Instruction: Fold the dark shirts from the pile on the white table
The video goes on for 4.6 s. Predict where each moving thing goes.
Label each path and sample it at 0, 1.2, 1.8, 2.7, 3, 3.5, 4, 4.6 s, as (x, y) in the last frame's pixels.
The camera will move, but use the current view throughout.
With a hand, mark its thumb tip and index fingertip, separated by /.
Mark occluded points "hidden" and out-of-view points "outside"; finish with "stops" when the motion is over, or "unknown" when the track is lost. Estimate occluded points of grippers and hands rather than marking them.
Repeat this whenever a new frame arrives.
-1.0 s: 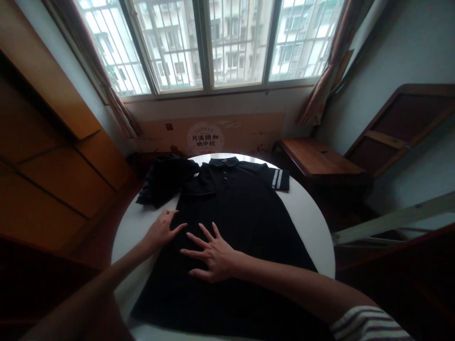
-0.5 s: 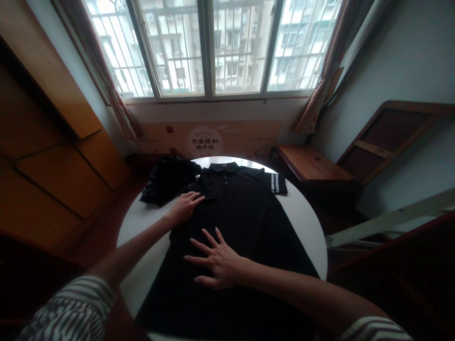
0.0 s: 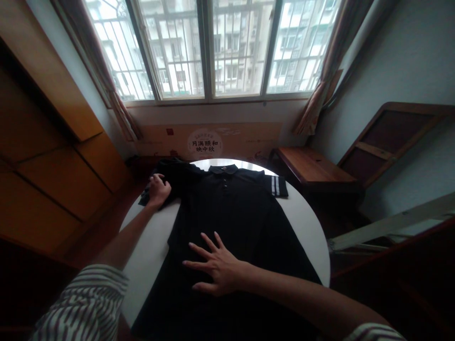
black polo shirt with white-striped cuff: (230, 232) (235, 228) (232, 224) (231, 225) (230, 222) (229, 227) stops
right hand: (195, 297)/(183, 268) (236, 178)/(236, 172) (299, 300)/(288, 261) (312, 301)/(298, 294) (228, 236)/(225, 238) (211, 190)/(208, 189) unknown

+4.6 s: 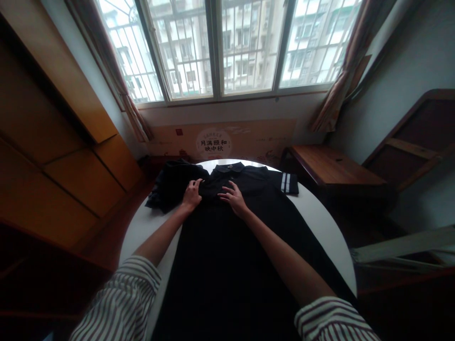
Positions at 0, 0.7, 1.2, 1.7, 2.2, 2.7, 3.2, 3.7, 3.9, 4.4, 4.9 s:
left hand: (196, 195)/(205, 181) (185, 175)/(188, 176) (197, 173)/(198, 170) (215, 198)/(215, 191) (209, 174)/(206, 173) (231, 202)/(228, 192) stops
right hand: (226, 195)/(227, 180) (215, 199)/(215, 196) (209, 182)/(209, 177) (215, 175)/(216, 172) (225, 212)/(223, 201) unknown

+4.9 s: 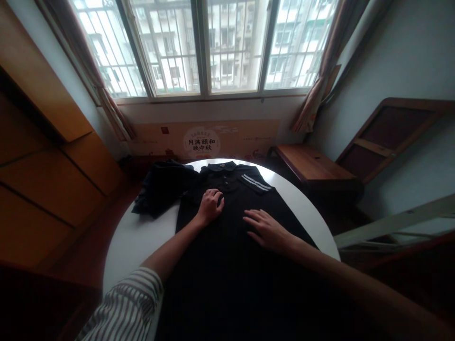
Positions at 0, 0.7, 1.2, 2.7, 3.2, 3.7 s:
black polo shirt with white-striped cuff: (229, 232) (235, 238) (239, 240) (248, 229) (264, 224) (270, 229)
left hand: (224, 200)/(223, 195) outside outside outside/(274, 278) unknown
right hand: (249, 234)/(241, 221) (348, 300)/(349, 283) (349, 297)/(350, 285) unknown

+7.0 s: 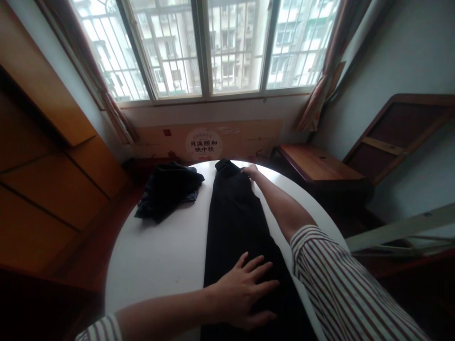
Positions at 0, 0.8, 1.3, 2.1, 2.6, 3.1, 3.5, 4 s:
black polo shirt with white-striped cuff: (238, 227) (239, 233) (241, 239) (243, 241) (241, 240) (242, 236) stops
left hand: (275, 322)/(280, 283) outside outside outside outside/(274, 327) (232, 186)/(233, 179) (237, 184)/(235, 178) (209, 224)/(220, 223)
right hand: (237, 166)/(238, 165) (248, 193)/(256, 194) (250, 203)/(253, 195) (259, 207)/(263, 198) (235, 198)/(239, 188) (212, 255)/(208, 232) outside/(217, 309) outside/(284, 331)

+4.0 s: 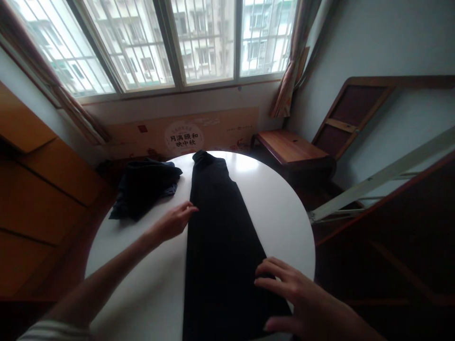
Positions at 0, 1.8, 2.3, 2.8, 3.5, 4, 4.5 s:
black polo shirt with white-striped cuff: (220, 216) (221, 230) (216, 196) (215, 195) (214, 193) (214, 224) (217, 226)
left hand: (187, 213)/(198, 210) (180, 253)/(183, 251) (192, 166)/(190, 172) (191, 168)/(190, 168) (187, 226)/(198, 222) (179, 283)/(196, 274) (187, 216)/(181, 211)
right hand: (268, 327)/(252, 288) (291, 247)/(284, 244) (224, 161)/(226, 159) (224, 168)/(225, 163) (245, 217)/(235, 217) (264, 260)/(245, 261) (237, 204)/(240, 206)

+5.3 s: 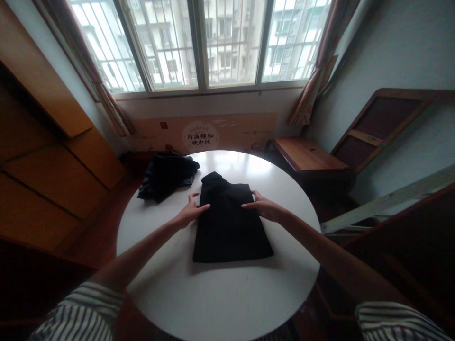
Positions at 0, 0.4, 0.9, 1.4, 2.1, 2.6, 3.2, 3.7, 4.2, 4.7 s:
black polo shirt with white-striped cuff: (229, 220) (228, 217) (227, 217) (224, 202) (222, 199) (223, 200) (220, 202) (223, 199) (225, 205) (226, 216)
left hand: (212, 204)/(200, 195) (208, 205)/(209, 201) (200, 216)/(199, 193) (211, 185)/(205, 186) (206, 183)/(202, 184) (207, 192)/(199, 184) (215, 190)/(211, 189) (206, 190)/(207, 184) (208, 215)/(217, 212) (219, 213)/(220, 206)
right hand: (242, 207)/(244, 191) (245, 212)/(242, 199) (260, 212)/(255, 192) (237, 190)/(239, 180) (237, 183)/(239, 176) (238, 186)/(239, 179) (221, 190)/(225, 182) (234, 190)/(230, 184) (248, 211)/(233, 206) (231, 217)/(226, 204)

